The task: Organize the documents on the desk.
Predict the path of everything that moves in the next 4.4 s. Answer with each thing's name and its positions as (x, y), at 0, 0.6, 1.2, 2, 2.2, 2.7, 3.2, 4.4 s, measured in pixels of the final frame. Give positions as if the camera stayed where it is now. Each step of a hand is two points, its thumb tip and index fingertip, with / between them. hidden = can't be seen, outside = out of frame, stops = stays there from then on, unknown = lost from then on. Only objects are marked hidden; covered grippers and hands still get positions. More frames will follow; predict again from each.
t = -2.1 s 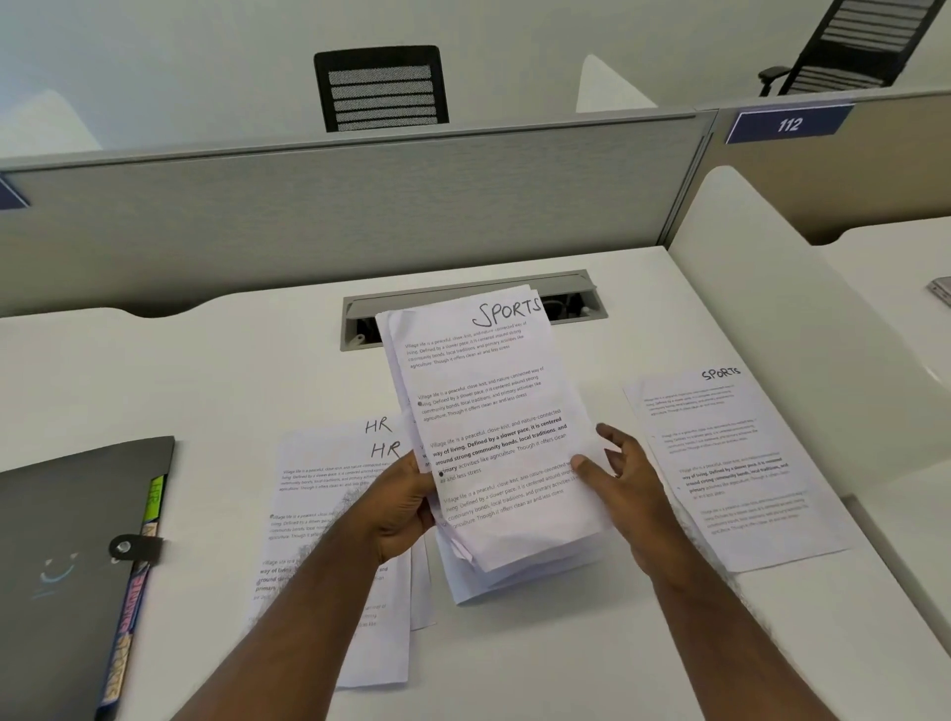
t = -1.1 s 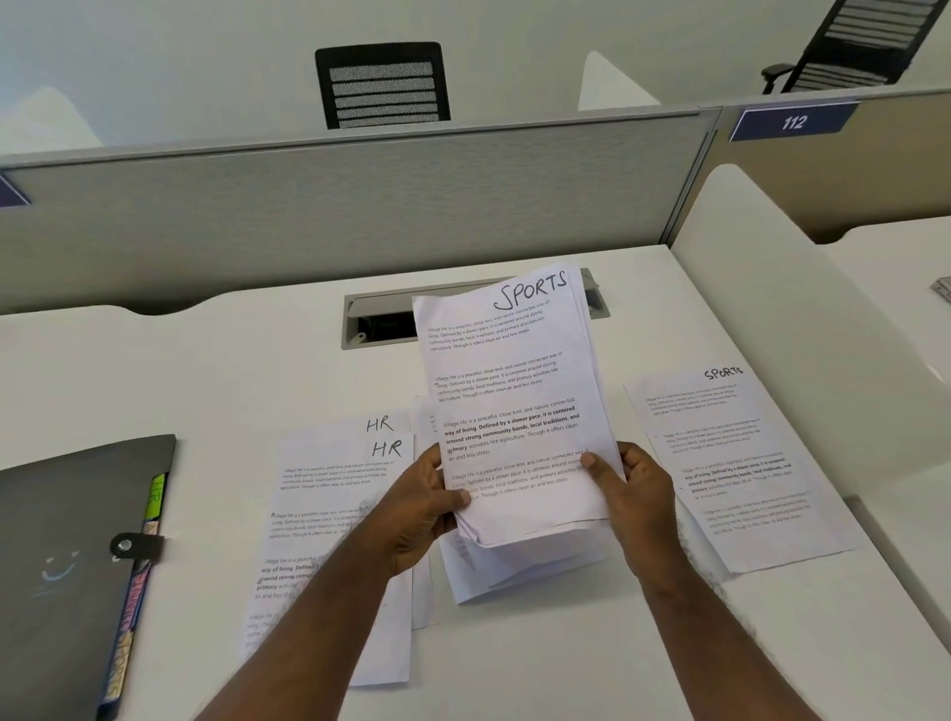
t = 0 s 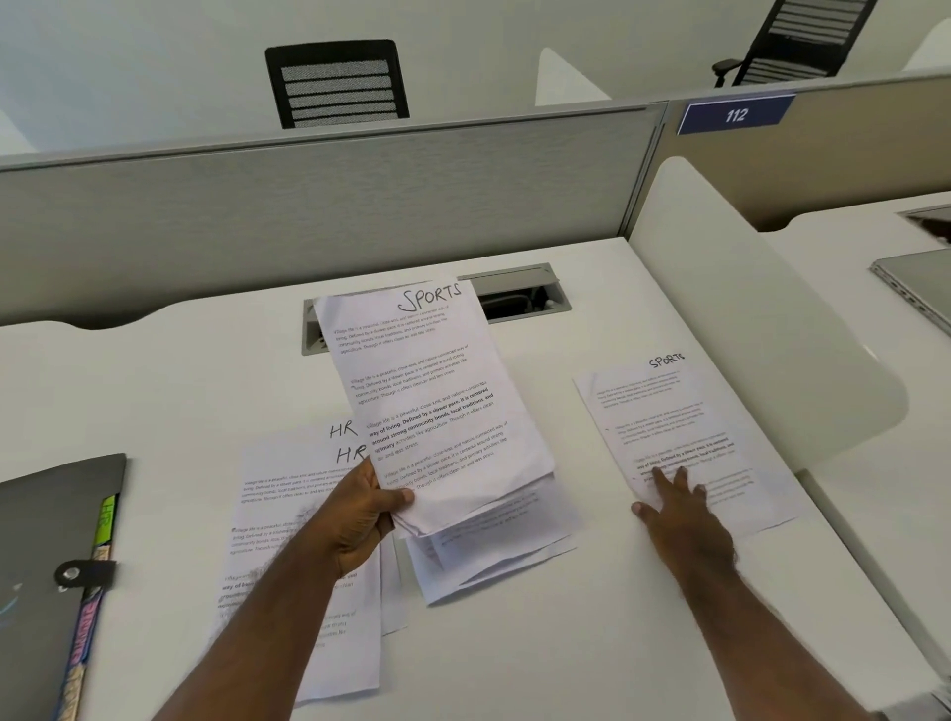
stack of papers marked SPORTS: (431, 404) (445, 412) (474, 424) (441, 393) (442, 394) (433, 475) (415, 447) (300, 545)
single sheet marked SPORTS: (681, 443) (574, 321) (443, 411) hidden hidden hidden hidden hidden
left hand: (412, 503)/(415, 453) (423, 510)/(427, 461) (428, 516)/(433, 502) (423, 450)/(412, 420) (374, 423)/(379, 401) (328, 455)/(338, 427) (317, 447)/(322, 424) (226, 468)/(235, 458)
right hand: (639, 502)/(660, 468) (590, 408)/(584, 387) (424, 497)/(413, 463) (489, 459)/(495, 434) (517, 460)/(515, 432) (541, 456)/(530, 437) (495, 455)/(504, 427) (394, 531)/(383, 517)

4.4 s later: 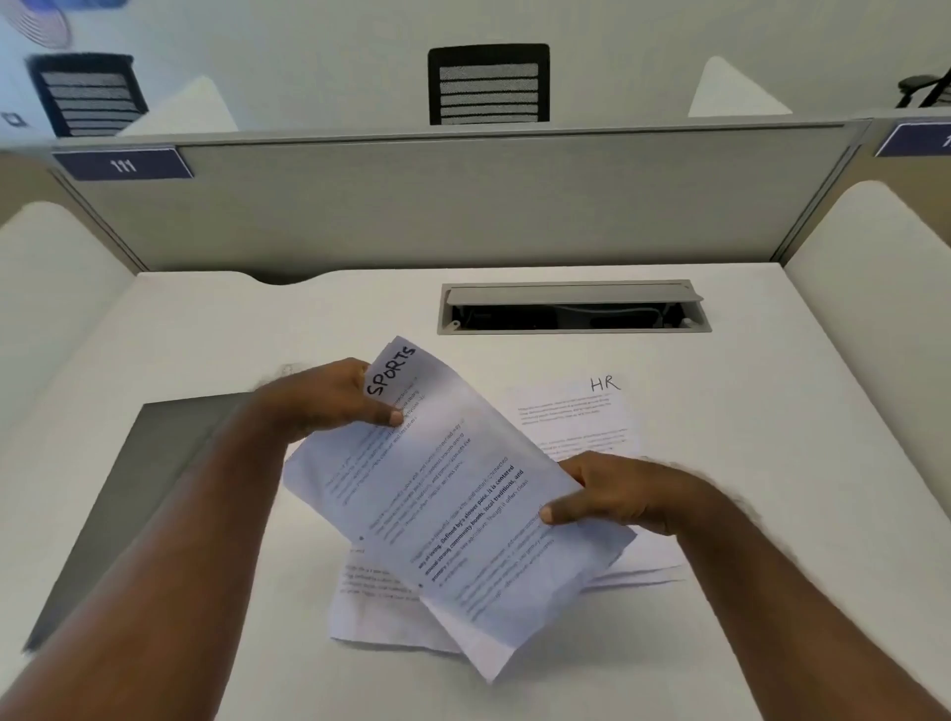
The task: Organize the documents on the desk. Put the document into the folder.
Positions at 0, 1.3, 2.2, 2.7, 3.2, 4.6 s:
stack of papers marked SPORTS: (453, 505) (371, 493) (366, 490) (362, 485) (362, 480) (267, 448)
grey folder with smiley: (141, 483) (131, 513) (145, 493) (136, 497) (138, 496) (118, 506)
left hand: (403, 421)/(403, 414) (183, 517)/(211, 481) (135, 505)/(158, 472) (170, 523)/(153, 471) (193, 518)/(164, 484) (161, 552)/(167, 470)
right hand: (541, 513)/(525, 498) (418, 533)/(419, 510) (412, 531)/(412, 510) (410, 526)/(409, 509) (410, 522)/(410, 501) (336, 478)/(330, 462)

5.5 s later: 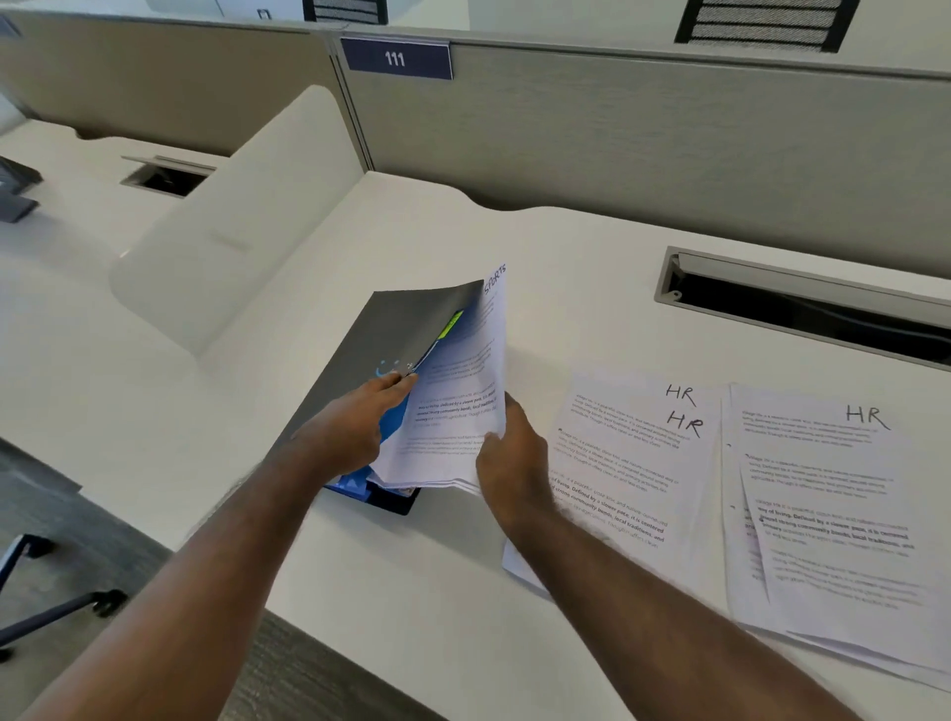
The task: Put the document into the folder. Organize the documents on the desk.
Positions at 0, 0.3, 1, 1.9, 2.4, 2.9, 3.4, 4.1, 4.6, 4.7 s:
stack of papers marked SPORTS: (453, 398) (436, 413) (419, 403) hidden hidden hidden hidden hidden hidden hidden
grey folder with smiley: (374, 379) (374, 381) (374, 386) (388, 396) (400, 399) stops
stack of papers marked HR: (835, 520) (835, 520) (835, 520) (835, 520) (835, 520) (835, 520) (866, 530) (817, 452) (749, 463) (752, 473)
sheet marked HR: (617, 491) (617, 491) (617, 491) (617, 491) (617, 491) (617, 491) (631, 483) (665, 460) hidden hidden
left hand: (368, 423)/(411, 364) (379, 422)/(414, 363) (388, 446)/(410, 374) (434, 457)/(441, 414) (556, 464)/(540, 425) (592, 496)/(548, 437) (587, 459)/(577, 446) (651, 452)/(649, 437) (710, 456)/(721, 451) (697, 454)/(713, 453)
right hand: (496, 439)/(493, 394) (436, 439)/(446, 412) (407, 399)/(406, 417) (491, 454)/(486, 418) (738, 502)/(737, 467) (863, 582)/outside outside (904, 527)/(894, 518) (827, 540)/(846, 510) (831, 545)/(839, 520)

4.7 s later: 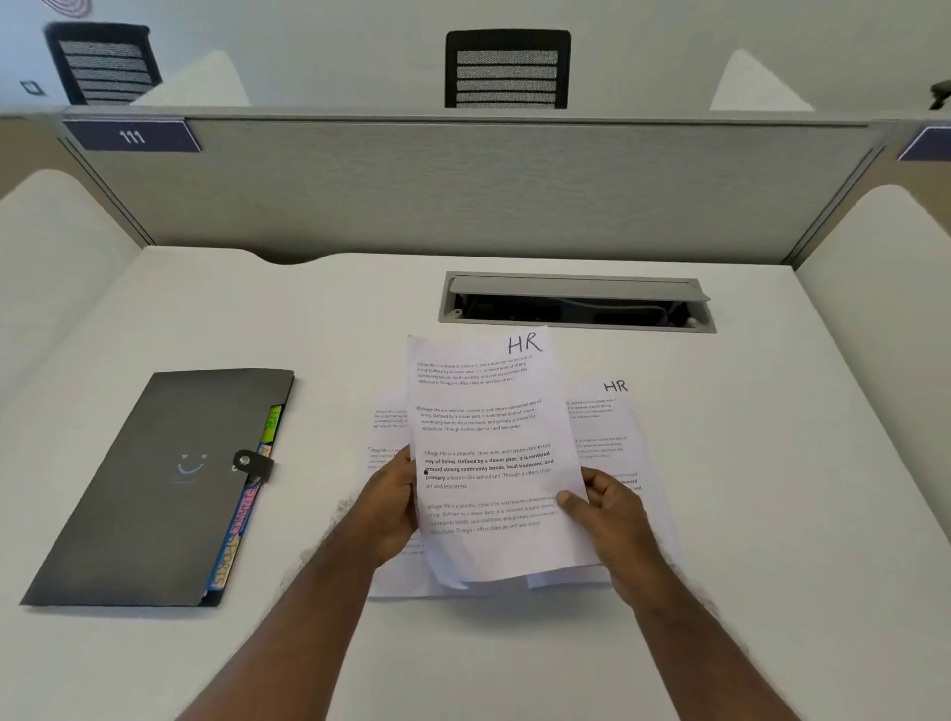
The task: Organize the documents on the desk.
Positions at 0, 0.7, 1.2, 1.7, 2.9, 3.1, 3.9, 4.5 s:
stack of papers marked HR: (498, 453) (574, 441) (556, 443) (488, 441) (448, 431) (444, 434) (501, 429) (504, 449)
sheet marked HR: (394, 498) (421, 490) (372, 407) (476, 437) hidden hidden hidden hidden
sheet marked HR: (612, 461) (612, 461) (612, 461) (612, 461) (592, 476) (600, 483) (509, 428) hidden
left hand: (442, 451)/(460, 446) (387, 519)/(343, 496) (317, 420)/(323, 417) (416, 448)/(416, 454) (416, 471)/(416, 446) (410, 473)/(411, 448) (451, 462)/(458, 457) (465, 471)/(481, 465)
right hand: (562, 494)/(564, 471) (624, 499)/(626, 483) (607, 499)/(607, 484) (555, 491)/(553, 473) (613, 529)/(670, 492) (646, 506)/(661, 496) (571, 434)/(582, 424) (565, 461)/(574, 446)

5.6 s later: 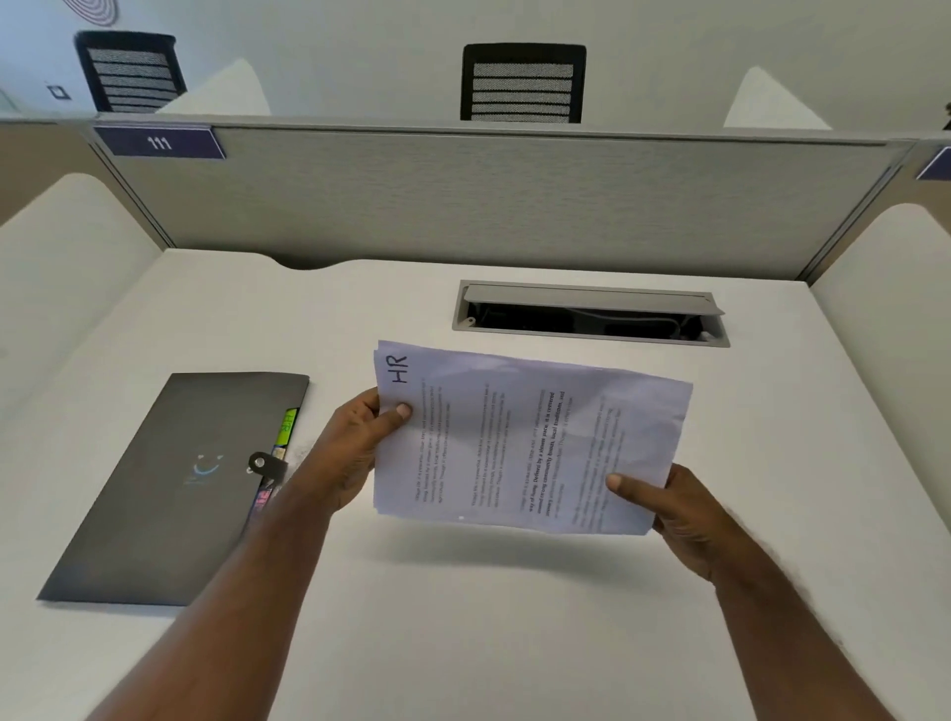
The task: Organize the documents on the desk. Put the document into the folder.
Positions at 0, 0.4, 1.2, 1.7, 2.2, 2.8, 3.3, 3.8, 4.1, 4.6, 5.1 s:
stack of papers marked HR: (528, 442) (539, 429) (540, 448) (532, 431) (476, 423) (480, 415) (465, 411) (437, 508) (430, 523) (407, 482) (346, 463)
left hand: (417, 406)/(420, 396) (430, 431)/(435, 410) (443, 436)/(451, 419) (428, 418)/(436, 406) (387, 413)/(397, 399) (383, 411)/(391, 395) (366, 404)/(375, 390) (374, 432)/(374, 430) (317, 393)/(328, 378) (251, 509)/(216, 477) (189, 472)/(197, 433)
right hand: (609, 477)/(599, 455) (621, 455)/(631, 448) (610, 488)/(622, 462) (610, 481)/(612, 467) (560, 515)/(557, 492) (573, 486)/(567, 489) (626, 502)/(618, 508) (503, 480)/(501, 441) (499, 508)/(489, 507) (460, 514)/(451, 504) (406, 495)/(395, 485)

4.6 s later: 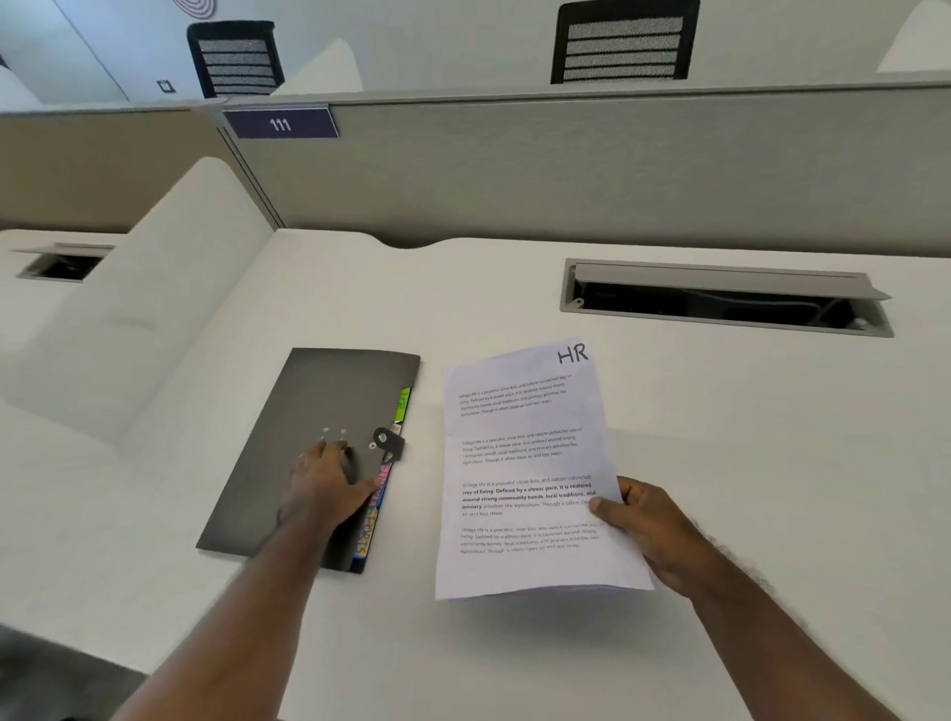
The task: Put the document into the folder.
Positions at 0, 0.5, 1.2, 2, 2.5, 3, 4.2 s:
grey folder with smiley: (315, 452) (306, 453) (302, 448) (351, 468) (413, 470) (473, 466) (483, 470)
stack of papers marked HR: (535, 468) (477, 446) (369, 444) (391, 465) (466, 483) hidden hidden
left hand: (373, 482)/(339, 449) (324, 443)/(328, 406) (318, 435)/(329, 406) (377, 437)/(379, 408) (463, 447)/(459, 424) (523, 485)/(511, 447) (414, 495)/(396, 479)
right hand: (591, 505)/(578, 494) (535, 481)/(523, 470) (403, 457)/(397, 441) (412, 431)/(424, 459) (509, 443)/(514, 455) (592, 449)/(584, 432) (568, 496)/(578, 477)

